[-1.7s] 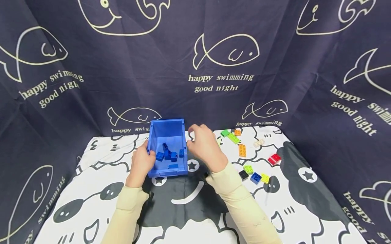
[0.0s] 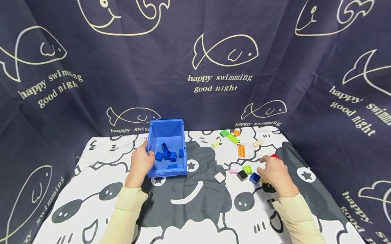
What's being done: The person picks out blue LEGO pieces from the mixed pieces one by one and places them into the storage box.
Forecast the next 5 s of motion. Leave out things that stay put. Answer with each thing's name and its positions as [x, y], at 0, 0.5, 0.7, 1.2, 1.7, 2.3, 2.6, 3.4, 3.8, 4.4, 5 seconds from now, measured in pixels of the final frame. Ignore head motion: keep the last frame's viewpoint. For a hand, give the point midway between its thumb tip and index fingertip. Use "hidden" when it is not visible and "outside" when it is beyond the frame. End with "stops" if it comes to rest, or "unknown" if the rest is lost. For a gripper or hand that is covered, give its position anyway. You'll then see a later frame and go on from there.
small dark blue LEGO brick: [255, 178] [255, 178] [255, 178] hidden hidden hidden hidden [244, 157] [232, 145] [210, 137] [189, 132]
right hand: [265, 166] [258, 173] [257, 175] [256, 177] [255, 178] [255, 179] [255, 178] [247, 158] [235, 145] [213, 136] [191, 131]

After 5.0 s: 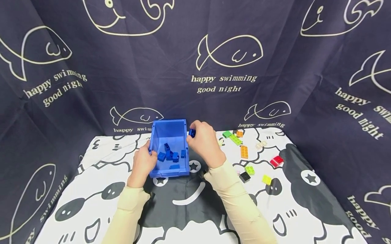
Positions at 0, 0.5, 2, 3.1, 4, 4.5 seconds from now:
small dark blue LEGO brick: [192, 133] [174, 129] hidden hidden hidden hidden
right hand: [194, 132] [175, 128] [163, 143] [164, 143] [166, 133] [177, 133]

